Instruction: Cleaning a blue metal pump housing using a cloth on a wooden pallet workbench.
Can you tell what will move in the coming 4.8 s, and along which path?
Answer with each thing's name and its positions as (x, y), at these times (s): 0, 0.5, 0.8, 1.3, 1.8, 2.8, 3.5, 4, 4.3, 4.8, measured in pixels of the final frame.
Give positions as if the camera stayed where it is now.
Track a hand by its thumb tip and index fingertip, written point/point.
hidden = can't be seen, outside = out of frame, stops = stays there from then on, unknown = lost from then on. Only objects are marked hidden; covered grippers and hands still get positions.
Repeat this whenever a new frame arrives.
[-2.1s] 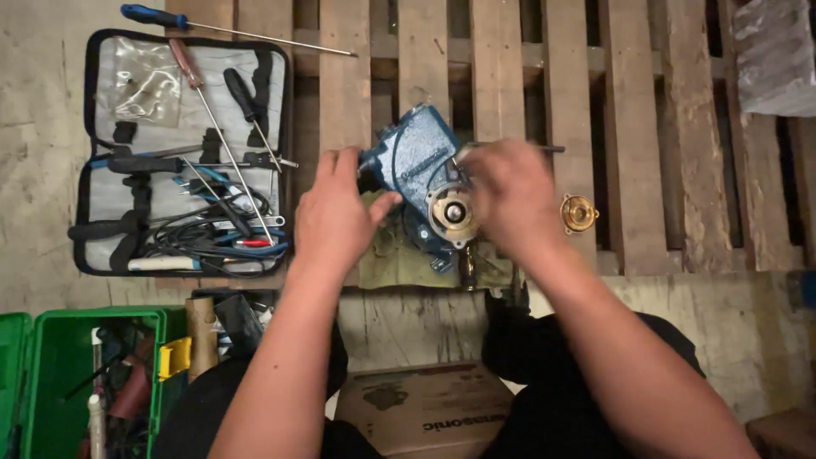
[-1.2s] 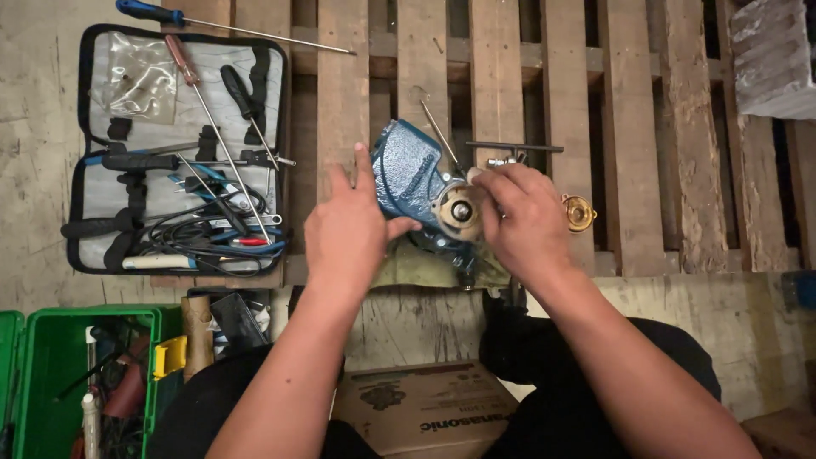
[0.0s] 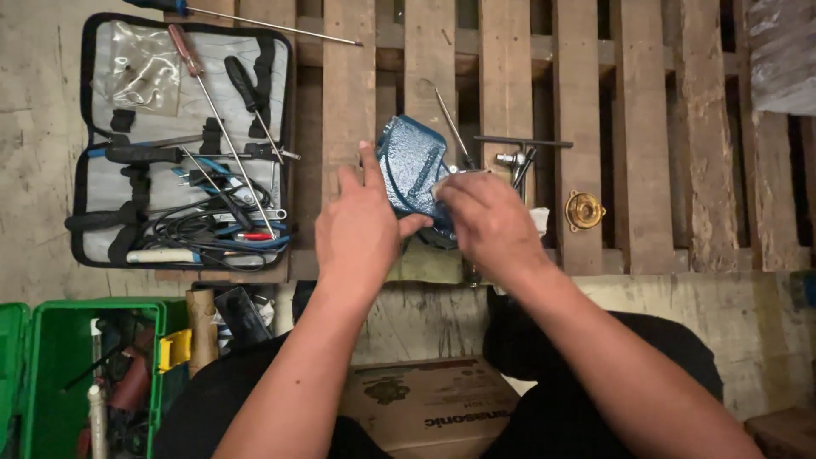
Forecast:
small beige scrap of cleaning cloth: (437, 190) (460, 166) (462, 165) (465, 163) (449, 175) (470, 159) (476, 159) (481, 158) (484, 158) (459, 166)
right hand: (448, 201)/(438, 194) (471, 184)/(459, 176) (477, 187)/(463, 180) (477, 181)/(465, 172) (460, 191)/(449, 181) (481, 179)/(469, 170) (468, 183)/(455, 178) (511, 149)/(495, 144) (491, 174)/(482, 166) (472, 178)/(461, 182)

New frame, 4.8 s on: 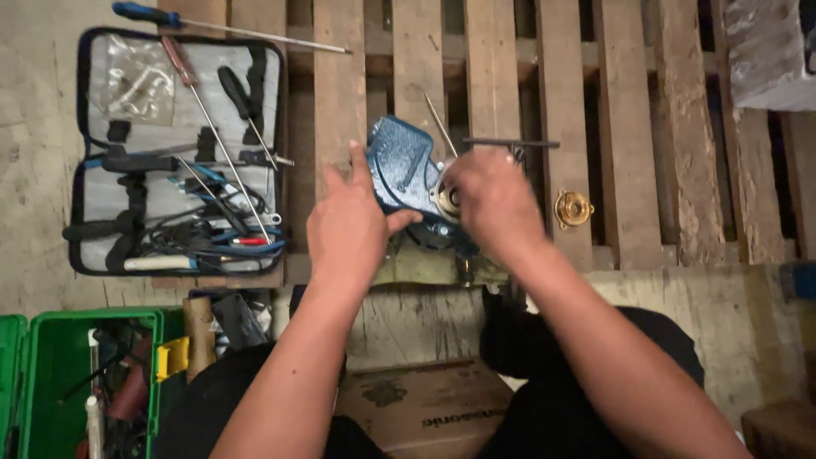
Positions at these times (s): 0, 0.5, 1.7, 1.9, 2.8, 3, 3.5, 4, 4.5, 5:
small beige scrap of cleaning cloth: (449, 167) hidden hidden (481, 156) hidden hidden hidden hidden hidden hidden
right hand: (461, 178)/(451, 183) (457, 181)/(442, 178) (461, 190)/(447, 181) (490, 167)/(482, 160) (505, 168)/(494, 162) (506, 198)/(501, 189) (475, 243)/(464, 234) (444, 247)/(430, 233) (448, 247)/(436, 228) (527, 200)/(514, 194)

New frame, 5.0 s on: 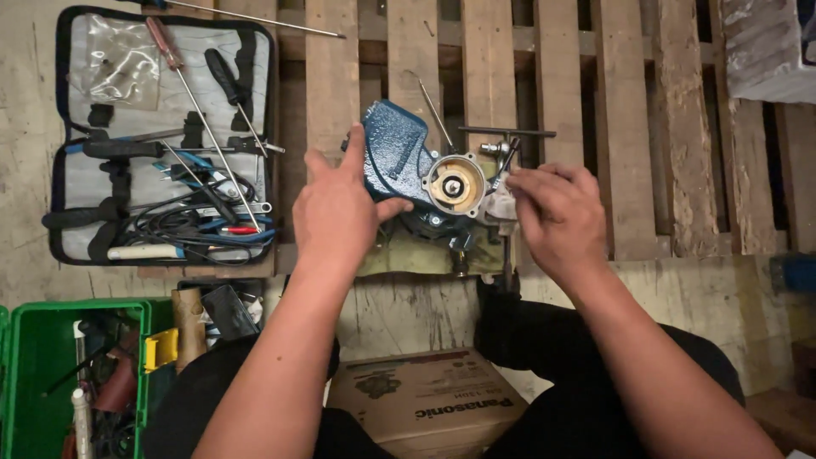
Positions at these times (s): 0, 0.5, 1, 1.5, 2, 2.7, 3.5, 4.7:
left hand: (407, 207)/(355, 131) (406, 213)/(351, 129) (395, 209)/(356, 123) (382, 204)/(361, 119) (382, 206)/(355, 124) (386, 206)/(359, 122) (396, 206)/(363, 121) (397, 210)/(364, 123)
right hand: (523, 187)/(509, 181) (499, 203)/(482, 196) (504, 183)/(497, 178) (472, 217)/(457, 213) (469, 221)/(458, 206) (480, 190)/(467, 183) (485, 198)/(472, 189) (487, 204)/(473, 197)

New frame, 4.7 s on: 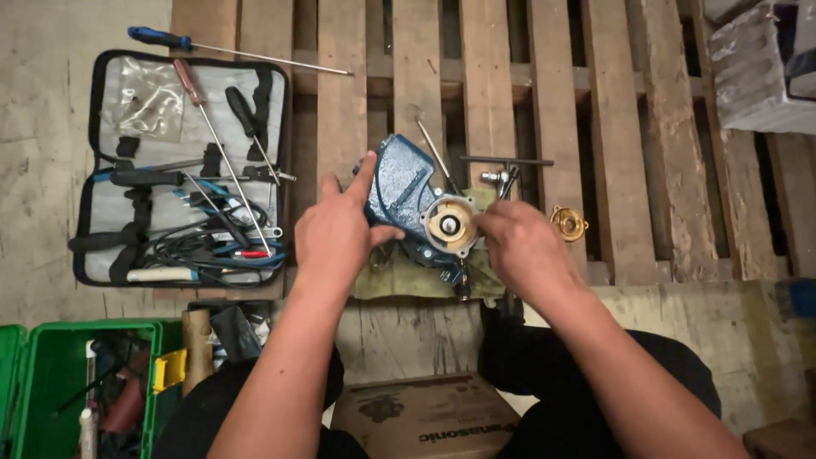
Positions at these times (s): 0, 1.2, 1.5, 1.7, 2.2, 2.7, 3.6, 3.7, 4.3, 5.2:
right hand: (488, 231)/(474, 225) (484, 228)/(470, 227) (486, 236)/(473, 233) (481, 208)/(468, 201) (488, 236)/(475, 232) (487, 221)/(473, 209) (480, 260)/(466, 249) (487, 240)/(478, 236) (481, 247)/(464, 235) (434, 275)/(424, 254)

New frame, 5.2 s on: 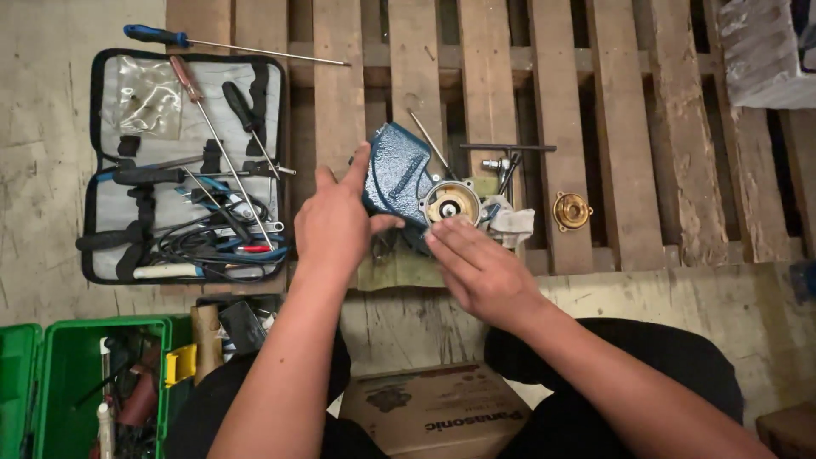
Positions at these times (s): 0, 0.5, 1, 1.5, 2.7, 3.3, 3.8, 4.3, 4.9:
right hand: (434, 265)/(423, 243) (430, 240)/(418, 227) (444, 195)/(428, 185) (424, 238)/(405, 228) (422, 231)/(408, 219) (437, 211)/(426, 202) (456, 193)/(447, 185) (492, 183)/(476, 176) (483, 223)/(465, 216)

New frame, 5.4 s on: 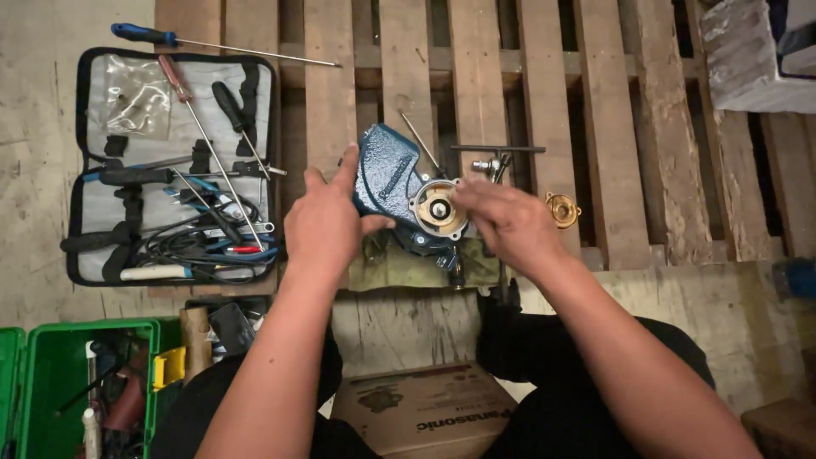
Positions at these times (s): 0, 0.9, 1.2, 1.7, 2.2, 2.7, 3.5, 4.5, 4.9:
right hand: (467, 206)/(451, 201) (478, 216)/(464, 210) (477, 221)/(465, 212) (458, 246)/(444, 234) (433, 245)/(425, 242) (428, 234)/(421, 228) (415, 227)/(410, 222) (421, 229)/(412, 220) (428, 203)/(417, 194)

